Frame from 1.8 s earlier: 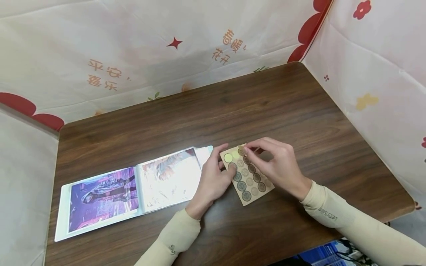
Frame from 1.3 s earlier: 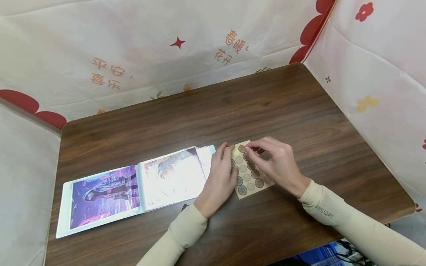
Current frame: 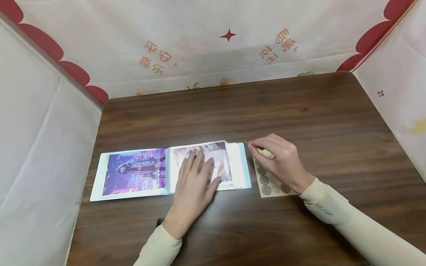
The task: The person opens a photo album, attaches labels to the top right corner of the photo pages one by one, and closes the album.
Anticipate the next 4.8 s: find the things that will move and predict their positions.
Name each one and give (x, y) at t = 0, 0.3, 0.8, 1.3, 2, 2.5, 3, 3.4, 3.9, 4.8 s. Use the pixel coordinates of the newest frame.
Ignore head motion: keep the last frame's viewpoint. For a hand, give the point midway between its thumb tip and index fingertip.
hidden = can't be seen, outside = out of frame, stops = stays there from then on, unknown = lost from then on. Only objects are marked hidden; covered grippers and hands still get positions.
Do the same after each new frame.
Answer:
pale round sticker: (247, 143) (239, 144) (229, 143) (190, 141) (154, 146) (151, 152) stops
left hand: (223, 170) (204, 167) (188, 166) (182, 166) (177, 167) stops
right hand: (258, 147) (250, 148) (239, 147) (198, 143) (163, 146) (161, 151) (160, 151) (161, 152) (161, 153) (162, 156)

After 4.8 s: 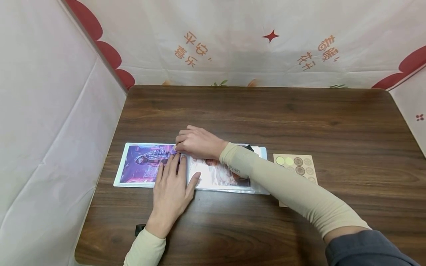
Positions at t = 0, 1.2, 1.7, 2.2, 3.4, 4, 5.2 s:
left hand: (198, 164) (201, 162) (230, 165) (265, 178) (303, 173) (301, 176) (303, 162)
right hand: (184, 151) (227, 134) (262, 142) (292, 159) (315, 170) stops

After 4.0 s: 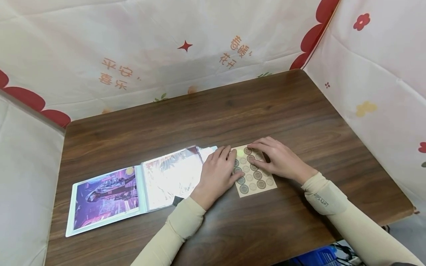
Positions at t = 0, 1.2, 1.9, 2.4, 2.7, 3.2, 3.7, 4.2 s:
left hand: (245, 162) (242, 149) (243, 152) stops

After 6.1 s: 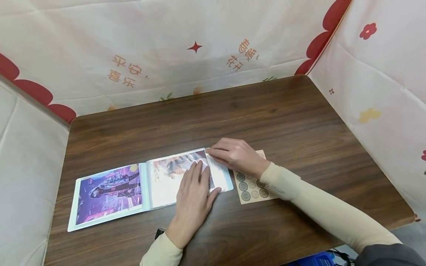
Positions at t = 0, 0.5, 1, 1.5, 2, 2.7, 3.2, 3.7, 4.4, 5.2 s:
dark patterned round sticker: (207, 151) (199, 153) stops
right hand: (217, 155) (209, 156) (207, 156) stops

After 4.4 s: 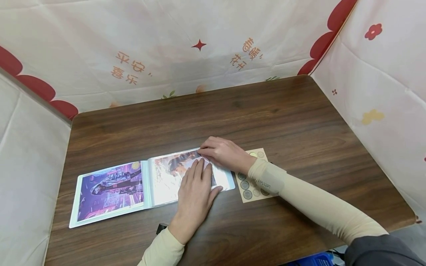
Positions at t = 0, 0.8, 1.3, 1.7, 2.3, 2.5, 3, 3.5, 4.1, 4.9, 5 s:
light blue photo album: (148, 183) (148, 183) (148, 183) (148, 183) (150, 182) (149, 182) (150, 179) (158, 177) (190, 166) (192, 170) (192, 170)
left hand: (222, 175) (222, 176) (191, 172) (91, 189) (87, 195) (79, 195) (72, 185) (132, 180) (206, 178) (211, 183) (208, 183)
right hand: (208, 154) (207, 154) (211, 150) (221, 161) (212, 171) (212, 170) (215, 171) (218, 170) (224, 169) (226, 174) (227, 175)

